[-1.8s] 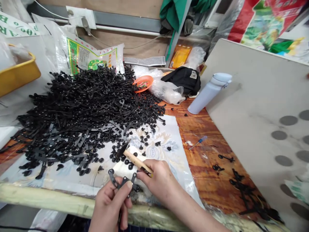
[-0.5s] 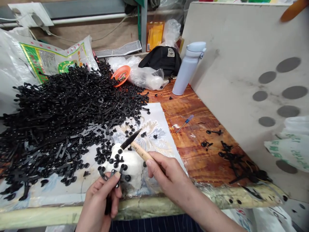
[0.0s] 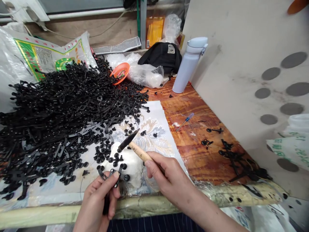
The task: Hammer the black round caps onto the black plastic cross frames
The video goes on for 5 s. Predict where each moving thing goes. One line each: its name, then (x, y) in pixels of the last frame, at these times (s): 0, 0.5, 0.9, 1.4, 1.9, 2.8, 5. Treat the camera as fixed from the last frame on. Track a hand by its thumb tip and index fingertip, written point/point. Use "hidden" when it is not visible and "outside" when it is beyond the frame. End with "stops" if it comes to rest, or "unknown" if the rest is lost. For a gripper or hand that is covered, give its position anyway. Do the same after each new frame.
wooden-handled hammer: (146, 159) (146, 159) (146, 160) (148, 170) (150, 174) (151, 169) (172, 131)
black plastic cross frame: (111, 179) (110, 180) (111, 180) (110, 181) (111, 181) (111, 179) (75, 187)
right hand: (147, 163)/(150, 175) (147, 163)/(150, 176) (148, 165)/(147, 176) (156, 182)/(141, 161) (153, 185)/(138, 162) (155, 183)/(138, 161) (63, 201)/(86, 188)

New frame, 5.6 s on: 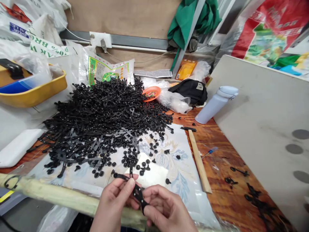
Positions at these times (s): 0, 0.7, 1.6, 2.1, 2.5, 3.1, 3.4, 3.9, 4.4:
wooden-handled hammer: (198, 159) (198, 159) (198, 159) (198, 159) (198, 159) (211, 161) (209, 169) (193, 173) (190, 173)
black plastic cross frame: (137, 191) (153, 191) (144, 199) (136, 195) (140, 195) (143, 191) (145, 191) stops
left hand: (138, 179)/(139, 178) (161, 206)/(155, 209) (148, 189)/(143, 205) (140, 183)/(135, 199) (146, 179)/(143, 190) (149, 181)/(143, 186) (152, 181)/(143, 189) (154, 183)/(142, 193) (154, 183)/(143, 193)
right hand: (144, 209)/(144, 198) (160, 217)/(160, 207) (162, 205)/(160, 202) (157, 176)/(149, 180) (186, 160)/(189, 154) (204, 159)/(200, 154) (204, 166)/(195, 160) (196, 173)/(189, 180) (194, 175)/(188, 182)

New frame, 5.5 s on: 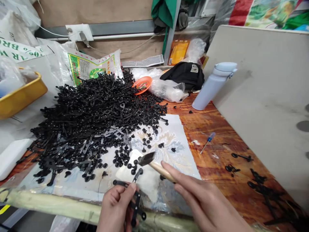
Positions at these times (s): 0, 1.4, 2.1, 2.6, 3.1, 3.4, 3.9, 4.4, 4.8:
wooden-handled hammer: (167, 175) (179, 179) (176, 178) (181, 174) (183, 176) (172, 181) (168, 179) (161, 179) (173, 177)
left hand: (139, 180)/(136, 194) (139, 183)/(135, 193) (138, 180)/(136, 195) (136, 181)/(132, 194) (139, 184)/(136, 196) (140, 183)/(137, 194) (138, 181)/(135, 198) (138, 180)/(133, 200) (131, 181)/(129, 195)
right hand: (183, 191)/(167, 167) (187, 190)/(171, 167) (186, 191)/(170, 164) (190, 186)/(175, 164) (191, 188)/(175, 165) (186, 192)/(166, 170) (182, 194)/(165, 169) (178, 192)/(163, 169) (183, 188)/(169, 168)

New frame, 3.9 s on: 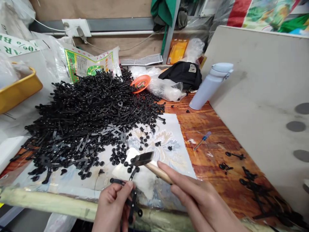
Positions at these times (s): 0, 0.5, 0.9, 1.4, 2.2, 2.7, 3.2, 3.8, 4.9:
wooden-handled hammer: (163, 176) (157, 177) (168, 174) (165, 184) (167, 183) (166, 182) (151, 179) (147, 177) (153, 176)
black plastic cross frame: (130, 192) (130, 192) (124, 193) (116, 193) (120, 188) (122, 188) (122, 188) (122, 187) (123, 177)
left hand: (135, 178)/(131, 195) (135, 177)/(129, 196) (127, 179)/(125, 191) (127, 180)/(126, 190) (130, 177)/(122, 190) (132, 177)/(123, 192) (131, 178)/(123, 191) (130, 179)/(124, 190) (116, 184)/(119, 185)
right hand: (177, 190)/(161, 167) (173, 189)/(159, 167) (178, 185)/(165, 165) (177, 196)/(164, 175) (179, 195)/(166, 175) (179, 194)/(166, 174) (170, 190)/(152, 168) (164, 186)/(148, 166) (139, 185)/(144, 179)

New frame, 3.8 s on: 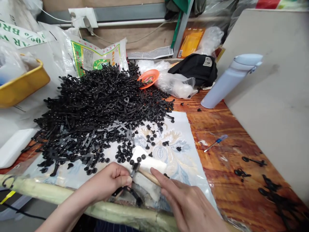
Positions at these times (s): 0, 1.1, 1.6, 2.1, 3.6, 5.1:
wooden-handled hammer: (154, 179) (162, 180) (159, 190) (157, 156) (178, 170) (168, 189)
black plastic cross frame: (127, 188) (129, 178) (137, 221) hidden (144, 189) (143, 193)
left hand: (135, 179)/(129, 190) (121, 186)/(124, 185) (145, 194)/(144, 220) unknown
right hand: (173, 190)/(155, 167) (147, 190)/(152, 182) (136, 218)/(144, 210) (147, 163)/(144, 158) (178, 175)/(181, 191) (189, 205)/(171, 177)

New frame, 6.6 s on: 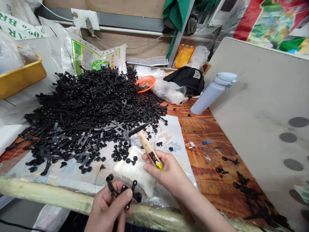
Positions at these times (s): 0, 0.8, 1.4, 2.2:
wooden-handled hammer: (155, 160) (164, 161) (169, 170) (168, 178)
black plastic cross frame: (133, 196) (127, 183) (130, 180) (132, 181)
right hand: (144, 166)/(141, 162) (156, 163)/(154, 168) (167, 175)/(170, 187) (183, 191)/(169, 169)

